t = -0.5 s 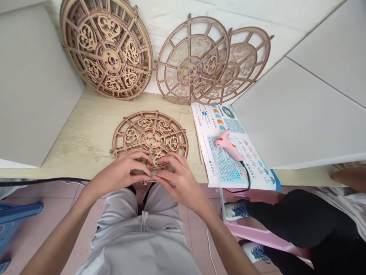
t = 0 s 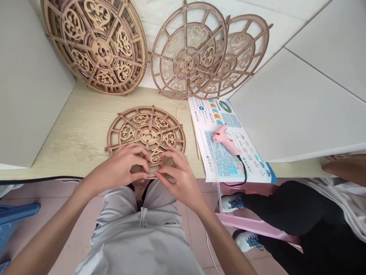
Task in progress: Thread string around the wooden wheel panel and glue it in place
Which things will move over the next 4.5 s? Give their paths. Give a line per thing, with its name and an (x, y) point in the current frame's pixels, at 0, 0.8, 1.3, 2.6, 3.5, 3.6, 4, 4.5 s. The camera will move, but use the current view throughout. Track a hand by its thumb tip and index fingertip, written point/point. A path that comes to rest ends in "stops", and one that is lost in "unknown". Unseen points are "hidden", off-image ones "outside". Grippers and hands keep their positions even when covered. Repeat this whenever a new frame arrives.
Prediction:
left hand: (148, 175)/(146, 175) (149, 175)/(146, 178) (146, 174)/(147, 178) (150, 172)/(151, 175) (154, 172)/(150, 174) (154, 171)/(150, 174) (156, 172)/(150, 174) (158, 171)/(152, 174)
right hand: (157, 171)/(159, 175) (160, 173)/(160, 175) (155, 173)/(154, 176) (165, 178)/(160, 174) (158, 196)/(160, 171) (163, 192)/(161, 171) (174, 163)/(173, 164) (172, 168)/(174, 167)

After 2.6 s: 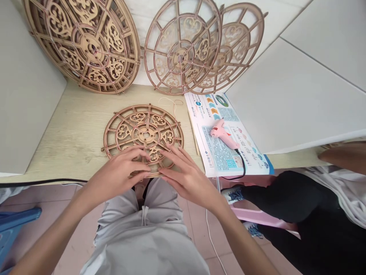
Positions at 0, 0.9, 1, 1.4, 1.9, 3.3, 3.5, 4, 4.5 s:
left hand: (148, 172)/(151, 174) (153, 171)/(150, 174) (153, 171)/(149, 174) (155, 171)/(149, 174) (157, 170)/(151, 173) (180, 155)/(176, 154) (179, 156)/(176, 154) (178, 158)/(176, 154) (178, 161)/(176, 154)
right hand: (165, 176)/(159, 173) (159, 196)/(159, 170) (163, 191)/(160, 170) (173, 161)/(171, 162) (171, 166)/(173, 165) (166, 181)/(172, 165) (164, 181)/(169, 167) (164, 184)/(170, 167) (169, 188)/(177, 171)

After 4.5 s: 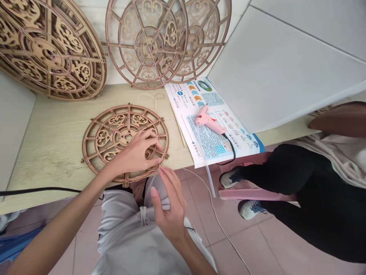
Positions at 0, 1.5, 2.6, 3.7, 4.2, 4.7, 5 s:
left hand: (162, 159)/(160, 153) (154, 167)/(161, 154) (151, 177)/(146, 177) (140, 180)/(139, 184) (141, 178)/(140, 183) (137, 178)/(147, 174) (140, 180)/(143, 178)
right hand: (155, 189)/(158, 172) (172, 171)/(165, 164) (154, 170)/(156, 170) (145, 180)/(159, 172) (146, 179)/(157, 172) (148, 178)/(152, 179) (147, 178)/(153, 177)

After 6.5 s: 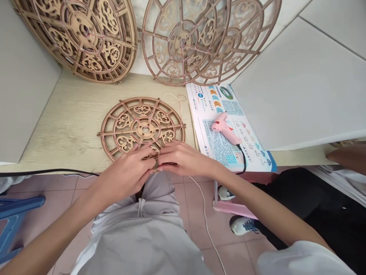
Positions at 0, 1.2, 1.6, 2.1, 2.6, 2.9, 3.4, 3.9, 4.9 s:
right hand: (157, 167)/(160, 168) (161, 175)/(157, 171) (162, 181)/(156, 173) (163, 181)/(156, 171) (156, 169)/(154, 170) stops

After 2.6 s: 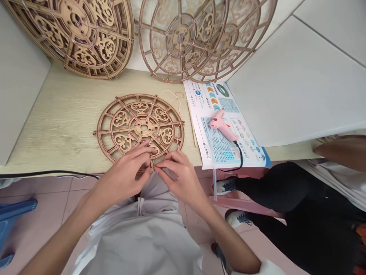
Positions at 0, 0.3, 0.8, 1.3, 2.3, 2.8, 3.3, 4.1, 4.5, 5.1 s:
left hand: (150, 166)/(147, 172) (149, 165)/(147, 172) (147, 163)/(151, 168) (148, 164)/(146, 171) (153, 168)/(147, 174) (150, 165)/(152, 170) (138, 153)/(149, 150) (151, 174)/(152, 167) (138, 175)/(140, 159) (136, 174)/(132, 162)
right hand: (157, 167)/(155, 168) (155, 166)/(156, 170) (156, 166)/(158, 170) (156, 166)/(159, 171) (157, 166)/(159, 170) (158, 167)/(160, 171) (167, 154)/(163, 156) (172, 179)/(169, 166) (167, 178)/(161, 166) (139, 170)/(142, 174)

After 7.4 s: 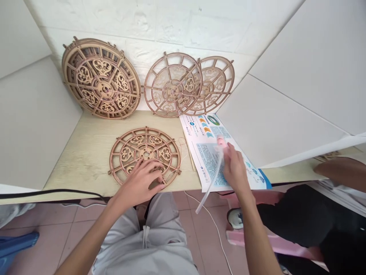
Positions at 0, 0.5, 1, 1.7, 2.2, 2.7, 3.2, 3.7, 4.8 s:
pink hot glue gun: (224, 147) (232, 175) (190, 203) (183, 200) (187, 198) (191, 196) (195, 194) (196, 191) (187, 203)
left hand: (163, 184)/(160, 183) (160, 178)/(157, 182) (160, 179)/(156, 181) (160, 178)/(156, 182) (160, 178)/(156, 181) (160, 178)/(156, 181) stops
right hand: (226, 153)/(223, 143) (219, 192)/(220, 183) (192, 220)/(186, 208) (186, 213)/(182, 205) (190, 213)/(186, 203) (194, 212)/(190, 202) (197, 211)/(194, 201) (193, 209)/(196, 193) (181, 222)/(185, 204)

